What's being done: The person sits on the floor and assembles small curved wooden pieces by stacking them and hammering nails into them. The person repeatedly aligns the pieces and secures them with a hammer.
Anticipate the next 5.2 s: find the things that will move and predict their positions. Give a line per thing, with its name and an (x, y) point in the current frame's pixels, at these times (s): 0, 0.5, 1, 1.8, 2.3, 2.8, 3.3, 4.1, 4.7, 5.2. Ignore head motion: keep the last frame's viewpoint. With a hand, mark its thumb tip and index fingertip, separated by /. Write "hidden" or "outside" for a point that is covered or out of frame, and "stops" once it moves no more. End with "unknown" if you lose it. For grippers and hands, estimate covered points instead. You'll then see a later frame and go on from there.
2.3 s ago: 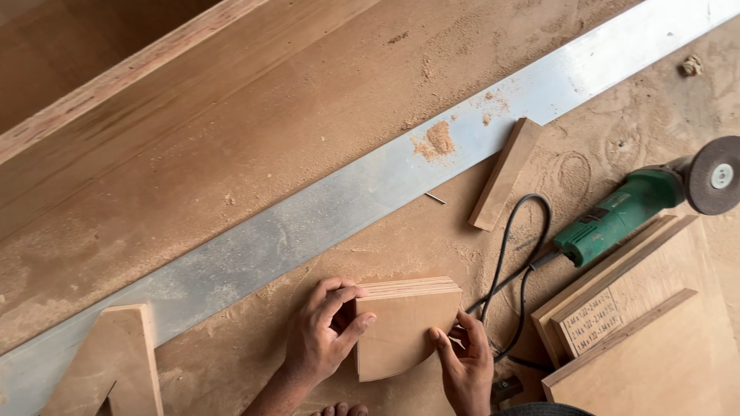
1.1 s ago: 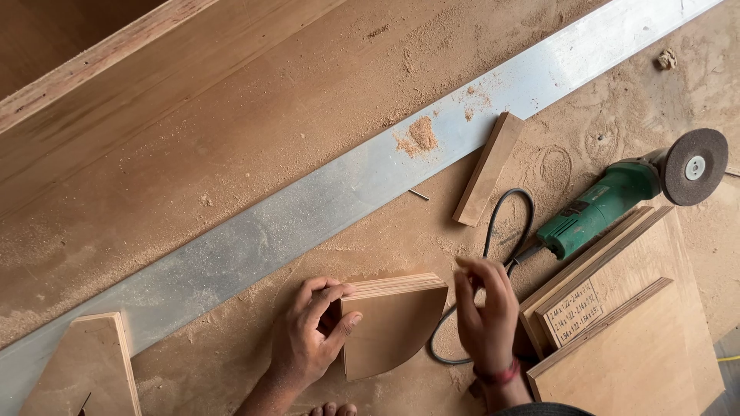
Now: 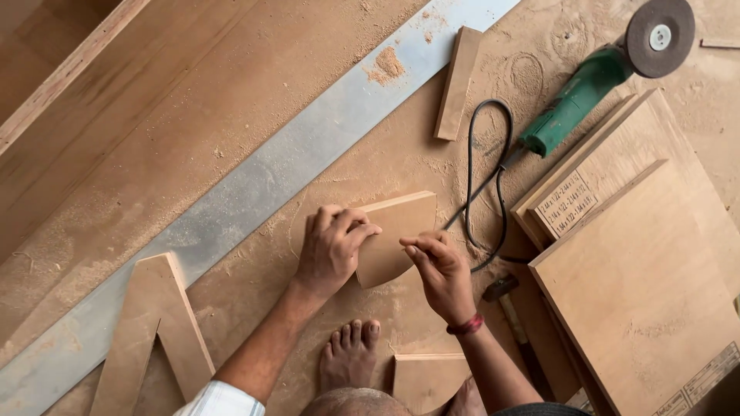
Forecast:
stack of quarter-round plywood pieces: (393, 235) (389, 224) (394, 235) (392, 233) (389, 227) (388, 231) (384, 236) (384, 243) (371, 241) (366, 239)
wooden-handled hammer: (517, 329) (517, 329) (517, 329) (486, 296) (424, 281) (431, 274) (430, 272) (451, 186) (435, 180) (429, 177)
thin metal nail: (401, 242) (387, 232) (388, 237) hidden hidden hidden hidden (381, 244) (366, 248) (358, 247)
left hand: (366, 234)/(371, 230) (371, 229)/(375, 228) (384, 238)/(380, 232) (381, 233)/(379, 228) (377, 229)/(378, 227) (380, 233)/(378, 230) (375, 231)/(377, 230) (347, 228)/(340, 215) (340, 231)/(324, 216) (338, 261)/(318, 242)
right hand: (411, 252)/(404, 241) (392, 241)/(390, 233) (440, 276)/(442, 261) (490, 363)/(483, 346) (449, 338)/(449, 339) (455, 333)/(457, 347) (450, 330)/(452, 344) (425, 251)/(431, 238) (398, 235)/(412, 241) (392, 234)/(402, 234)

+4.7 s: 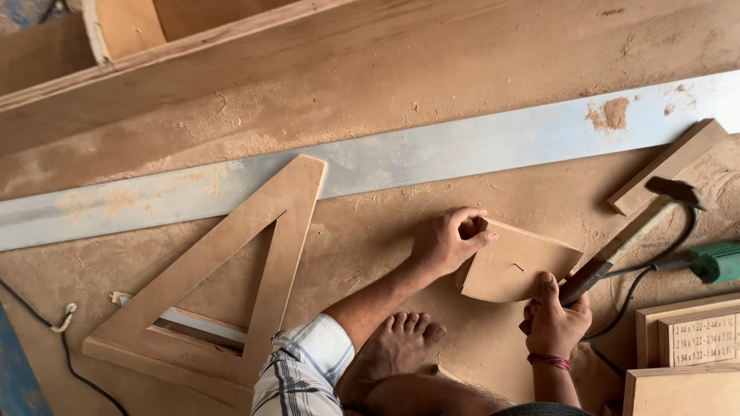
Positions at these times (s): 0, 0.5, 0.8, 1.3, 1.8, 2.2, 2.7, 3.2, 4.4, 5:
wooden-handled hammer: (619, 245) (615, 238) (616, 238) (610, 236) (607, 236) (608, 236) (606, 236) (608, 236) (603, 235) (602, 235)
left hand: (494, 237)/(481, 215) (481, 262)/(465, 235) (478, 261)/(468, 231) (476, 263)/(466, 234) (478, 262)/(466, 234) (477, 263)/(466, 235) (474, 262)/(466, 234) (478, 268)/(468, 234) stops

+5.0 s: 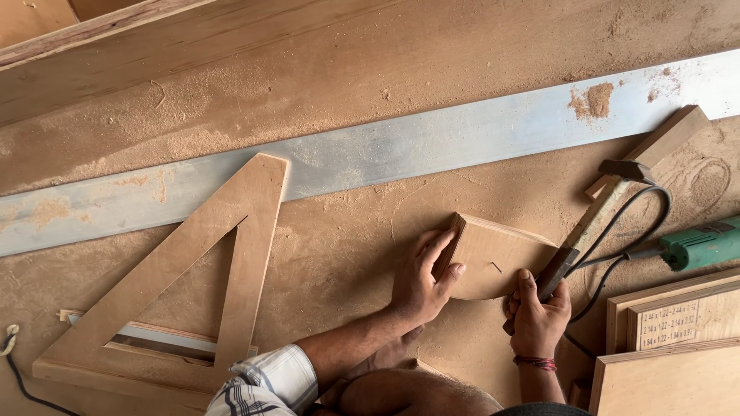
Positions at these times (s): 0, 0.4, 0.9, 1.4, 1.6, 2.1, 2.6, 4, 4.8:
stack of quarter-round plywood pieces: (495, 259) (494, 258) (496, 256) (501, 263) (498, 266) (502, 260) (494, 262) (474, 260) (466, 261)
wooden-handled hammer: (585, 231) (582, 229) (584, 227) (582, 205) (515, 193) (496, 190) (446, 189) (446, 171) (446, 170)
thin metal nail: (496, 267) (496, 266) (497, 264) (505, 274) (508, 278) (510, 273) hidden hidden hidden
left hand: (462, 266)/(450, 230) (461, 265)/(441, 236) (464, 264)/(446, 238) (471, 273)/(466, 227) (474, 275)/(469, 229) (474, 273)/(469, 224) (473, 271)/(466, 233) (444, 288)/(427, 276) (439, 290)/(426, 287)
right hand: (525, 271)/(530, 283) (525, 269)/(531, 279) (527, 269)/(533, 278) (549, 259)/(561, 245) (526, 250)/(536, 242) (516, 244)/(525, 232) (492, 246)/(497, 225) (461, 229)/(474, 219) (460, 228)/(472, 218)

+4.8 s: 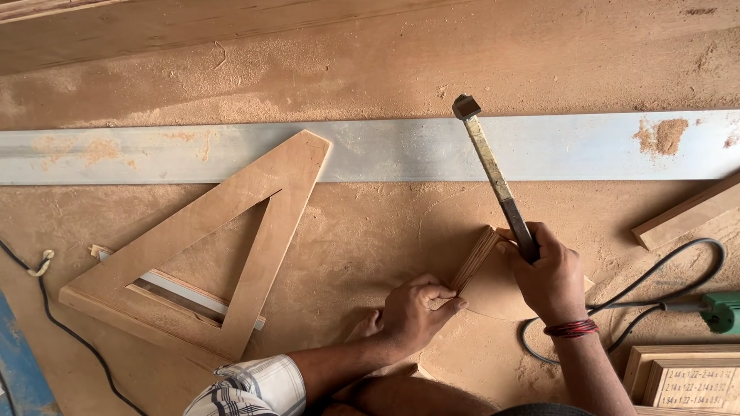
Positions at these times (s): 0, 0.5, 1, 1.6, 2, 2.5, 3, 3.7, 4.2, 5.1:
stack of quarter-round plywood pieces: (499, 280) (498, 280) (505, 279) (504, 278) (517, 282) (531, 280) (543, 281) (553, 287) (540, 284) (533, 283)
wooden-handled hammer: (498, 183) (499, 183) (501, 184) (497, 182) (498, 182) (506, 182) (602, 230) (618, 362) (534, 347) outside
left hand: (464, 302)/(450, 297) (465, 304)/(451, 297) (467, 303)/(452, 292) (467, 300)/(452, 293) (487, 284)/(475, 267) (505, 263)/(517, 232) (519, 260)/(523, 232) (521, 260)/(532, 229) (516, 258)/(537, 217) (511, 257)/(518, 212)
right hand: (501, 245)/(515, 237) (500, 245)/(515, 238) (502, 247)/(516, 240) (501, 246)/(517, 237) (511, 250)/(521, 235) (524, 248)/(542, 238) (600, 292)/(613, 279) (577, 403)/(567, 406) (524, 400)/(520, 407) outside

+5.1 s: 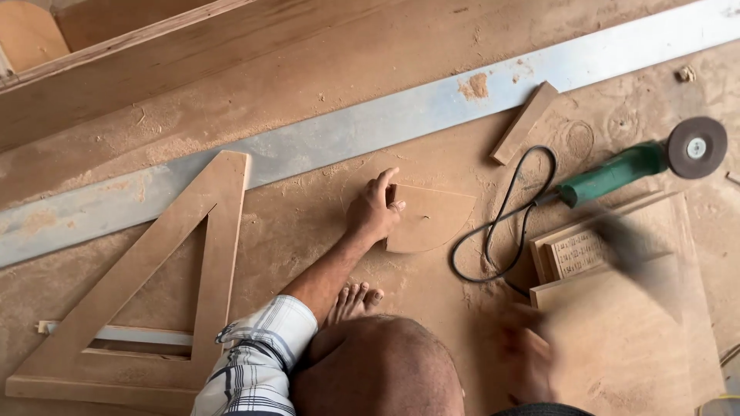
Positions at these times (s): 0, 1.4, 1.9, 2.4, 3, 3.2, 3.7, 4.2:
stack of quarter-round plywood pieces: (425, 217) (425, 213) (424, 214) (433, 213) (429, 210) (431, 210) (436, 215) (441, 213)
wooden-handled hammer: (584, 283) (524, 252) (469, 261) (449, 285) outside (563, 314) (512, 271) (528, 279)
thin metal nail: (425, 217) (424, 212) hidden hidden (428, 208) (431, 208) (435, 214) (440, 211)
left hand: (402, 204)/(392, 169) (401, 200)/(400, 179) (402, 202)/(401, 182) (410, 201)/(403, 173) (405, 197)/(405, 174) (407, 196)/(403, 172) (413, 189)/(409, 182) (416, 189)/(412, 179)
right hand: (508, 327)/(493, 333) (517, 298)/(501, 306) (465, 306)/(460, 320) (468, 329)/(474, 327) (569, 367)/(539, 360) (522, 343)/(508, 329) (504, 314)/(476, 323) (504, 320)/(480, 325)

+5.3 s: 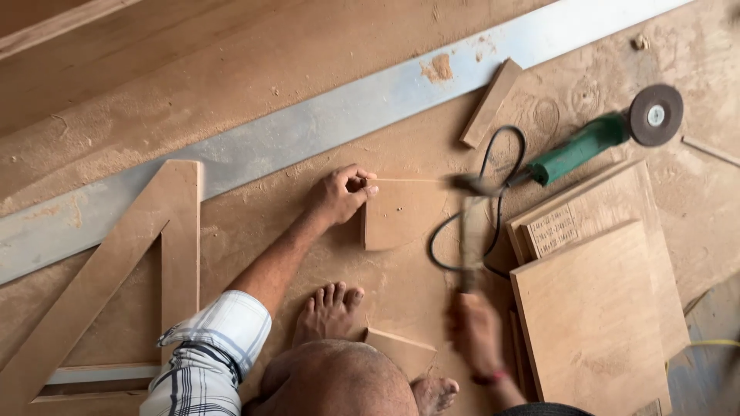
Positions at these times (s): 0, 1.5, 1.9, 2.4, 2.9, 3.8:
wooden-handled hammer: (472, 243) (504, 286) (462, 286) (454, 293) (422, 258) (496, 212)
left hand: (371, 191)/(366, 183) (372, 192)/(369, 177) (372, 192)/(369, 176) (363, 253)/(349, 226) (363, 251)/(353, 235) (376, 245)/(356, 199)
right hand: (468, 296)/(453, 305) (441, 309)/(437, 321) (465, 329)/(461, 337) (465, 322)/(472, 301) (416, 214)/(426, 201) (504, 234)/(504, 207)

